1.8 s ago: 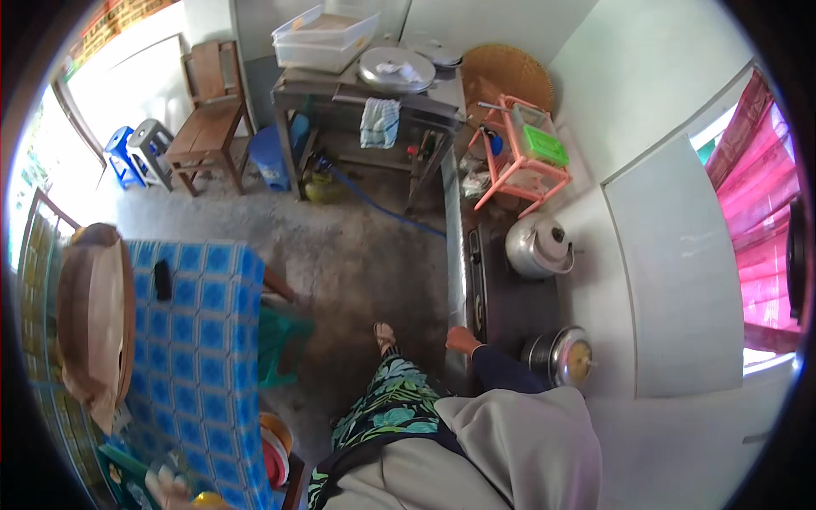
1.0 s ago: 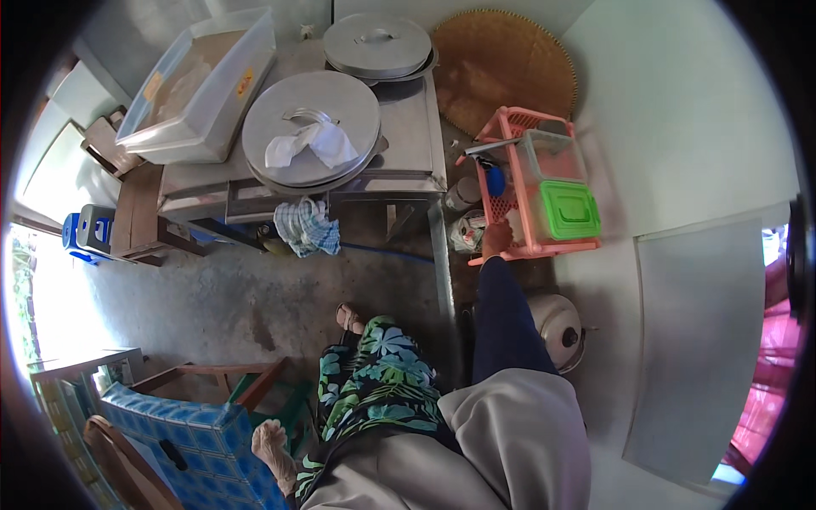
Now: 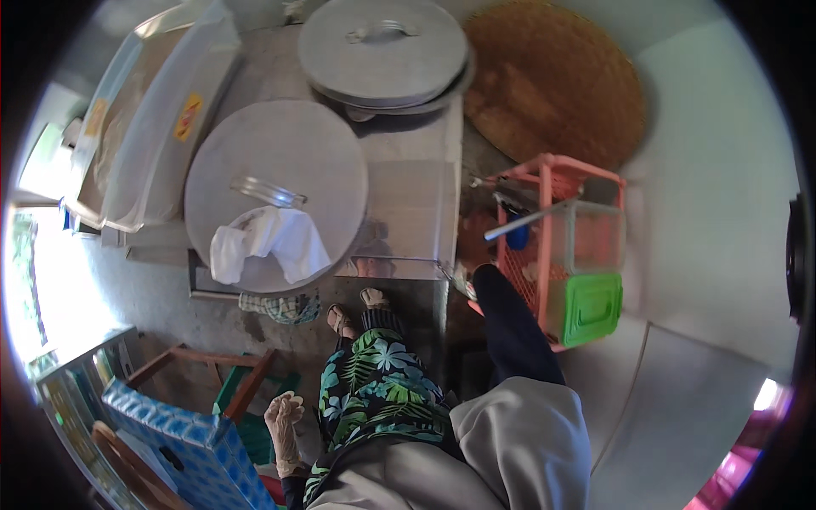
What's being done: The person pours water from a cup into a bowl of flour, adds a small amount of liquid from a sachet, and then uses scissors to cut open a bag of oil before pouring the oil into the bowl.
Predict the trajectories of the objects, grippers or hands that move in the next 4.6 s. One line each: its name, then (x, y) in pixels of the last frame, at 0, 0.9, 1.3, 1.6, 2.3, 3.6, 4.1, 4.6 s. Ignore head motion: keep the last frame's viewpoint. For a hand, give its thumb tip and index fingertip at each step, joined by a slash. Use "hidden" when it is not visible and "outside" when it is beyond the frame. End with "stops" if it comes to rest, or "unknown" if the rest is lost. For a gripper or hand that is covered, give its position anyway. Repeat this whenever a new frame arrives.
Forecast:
left hand: (284, 397)/(292, 395) (319, 463)/(326, 458) outside/(365, 506) outside outside outside outside outside
right hand: (462, 230)/(470, 216) (434, 284)/(424, 265) (308, 418)/(285, 424) outside outside outside outside outside

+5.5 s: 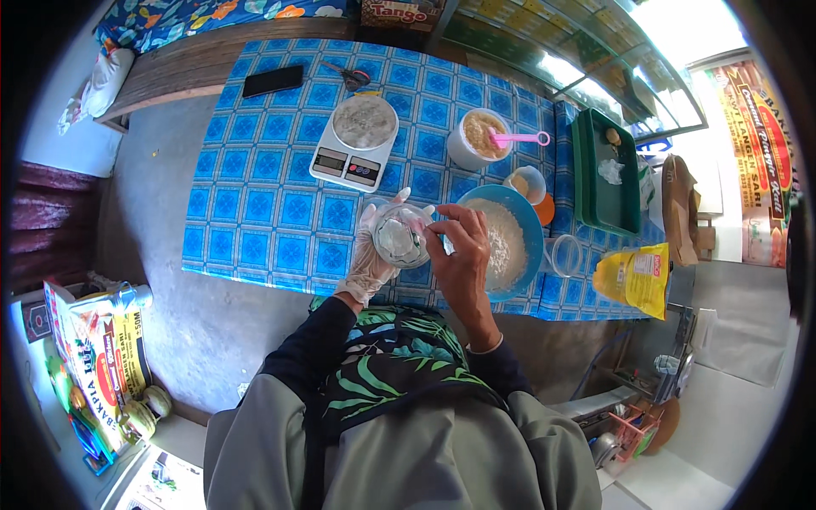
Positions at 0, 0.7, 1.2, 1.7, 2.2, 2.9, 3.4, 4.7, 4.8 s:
clear plastic jar: (402, 235) (400, 229) (395, 225) (388, 229) (356, 242) (301, 262) (285, 254) (403, 247) (403, 247)
left hand: (369, 203)/(406, 194) (365, 206)/(402, 199) (363, 202)/(398, 194) (365, 206)/(400, 199) (327, 226)/(355, 220) (262, 245)/(295, 223) (259, 228)/(293, 207) (377, 213)/(405, 210) (378, 214)/(405, 211)
right hand: (430, 233)/(434, 230) (418, 219)/(428, 215) (409, 214)/(411, 208) (414, 227)/(412, 222) (377, 242)/(380, 241) (397, 231)/(393, 227) (387, 238)/(385, 225) (426, 255)/(432, 252) (429, 254)/(436, 251)

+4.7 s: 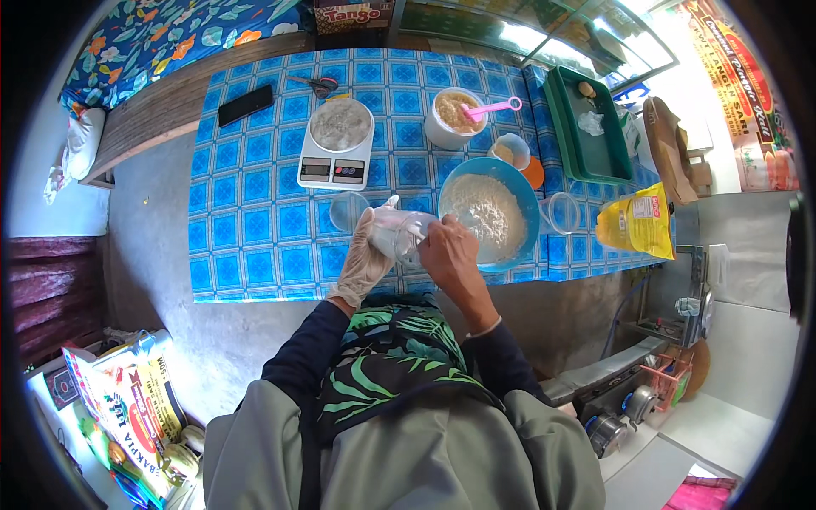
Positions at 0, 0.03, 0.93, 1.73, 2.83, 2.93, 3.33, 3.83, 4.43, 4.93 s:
clear plastic jar: (400, 236) (400, 236) (422, 228) (416, 201) (464, 170) (467, 173) (463, 176) (472, 180) (468, 177) (444, 177)
small white spoon: (418, 235) (418, 233) (438, 239) (522, 177) (492, 169) (486, 179) (493, 185) (500, 191) (518, 182) (521, 157)
left hand: (368, 208)/(395, 200) (369, 209)/(396, 201) (387, 204)/(411, 198) (380, 182)/(407, 176) (425, 141)/(443, 139) (427, 143)/(445, 141) (422, 147)/(446, 144) (432, 152)/(458, 150) (430, 153)/(454, 151) (399, 159)/(427, 153)
right hand: (424, 239)/(429, 235) (426, 237)/(433, 233) (459, 243)/(458, 247) (545, 192)/(543, 194) (500, 187)/(503, 185) (493, 188)/(497, 186) (516, 187)/(514, 191) (525, 196)/(523, 199) (549, 189)/(546, 193) (536, 163)/(537, 164)

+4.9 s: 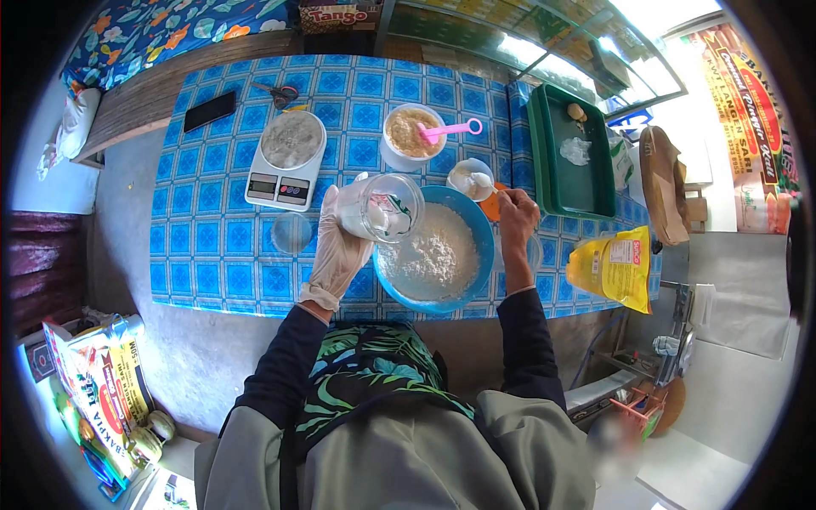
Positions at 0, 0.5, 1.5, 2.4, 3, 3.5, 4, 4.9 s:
clear plastic jar: (381, 208) (380, 207) (383, 221) (282, 271) (268, 278) (277, 276) (294, 282) (294, 282)
small white spoon: (486, 185) (496, 182) (494, 183) (262, 277) hidden hidden hidden hidden
small pink and clear sachet: hidden hidden hidden hidden hidden (298, 272) (309, 281) (494, 202)
left hand: (333, 186)/(366, 180) (333, 185)/(367, 180) (336, 195)/(375, 186) (255, 245)/(290, 225) (244, 249)/(279, 235) (264, 257)/(290, 252) (276, 253)/(278, 239) (475, 203)/(481, 200)
right hand: (502, 192)/(504, 193) (514, 193)/(513, 197) (521, 204)/(518, 203) (276, 286)/(265, 275) (279, 274)/(277, 267) (304, 276)/(305, 274) (316, 279)/(323, 279) (491, 217)/(488, 211)

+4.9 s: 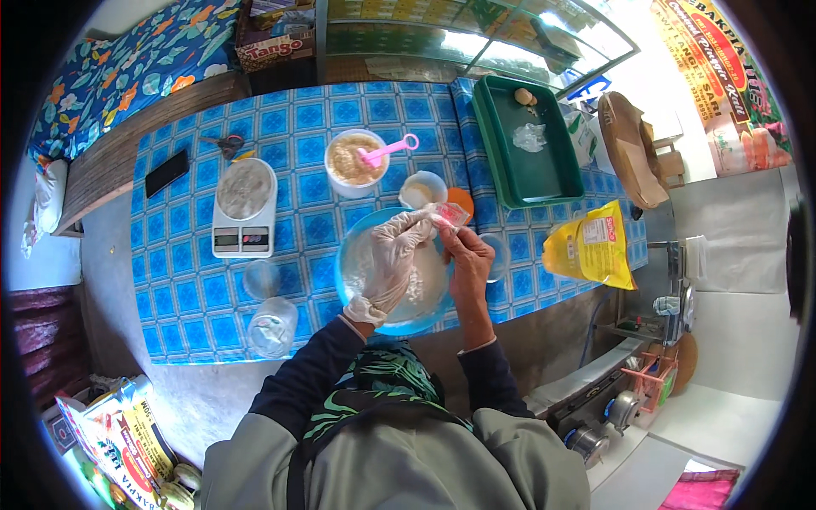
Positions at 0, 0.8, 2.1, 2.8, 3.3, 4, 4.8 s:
clear plastic jar: (273, 326) (273, 326) (273, 326) (273, 326) (277, 321) (274, 318) (205, 309)
small pink and clear sachet: (447, 215) (448, 192) (439, 211) (318, 322) hidden hidden hidden
left hand: (428, 221)/(434, 216) (455, 220)/(457, 201) (414, 218)/(420, 209) (294, 336)/(291, 311) (275, 327)/(261, 307) (262, 331)/(257, 301) (200, 318)/(190, 306)
right hand: (448, 231)/(444, 225) (456, 197)/(460, 198) (445, 218)/(440, 212) (324, 327)/(325, 321) (282, 316)/(284, 319) (285, 322)/(283, 310) (521, 320)/(527, 315)

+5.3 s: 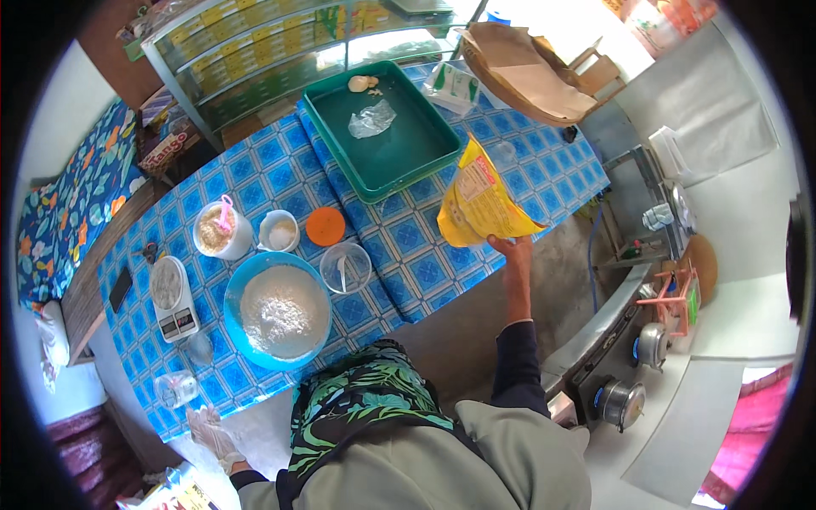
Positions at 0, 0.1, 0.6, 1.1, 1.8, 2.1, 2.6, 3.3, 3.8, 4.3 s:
dark-handled scissors: (149, 251) (149, 251) (149, 251) (149, 251) (149, 251) (149, 251) (149, 251) (175, 263) (174, 267) (188, 340)
left hand: (188, 412)/(186, 407) (190, 416)/(191, 410) (187, 410)/(193, 406) (199, 425)/(204, 418) (210, 475)/(212, 470) (187, 470)/(190, 464) (185, 456)/(191, 451) (207, 445)/(212, 442) (207, 423)/(213, 420) (220, 409)/(225, 400)
right hand: (491, 237)/(511, 209) (490, 232)/(507, 204) (532, 215)/(534, 206) (371, 241)/(365, 231) (157, 281)/(157, 274) (176, 314)/(158, 282) (155, 267)/(155, 260) (183, 257)/(186, 255) (187, 273)/(188, 269) (189, 362)/(190, 356)

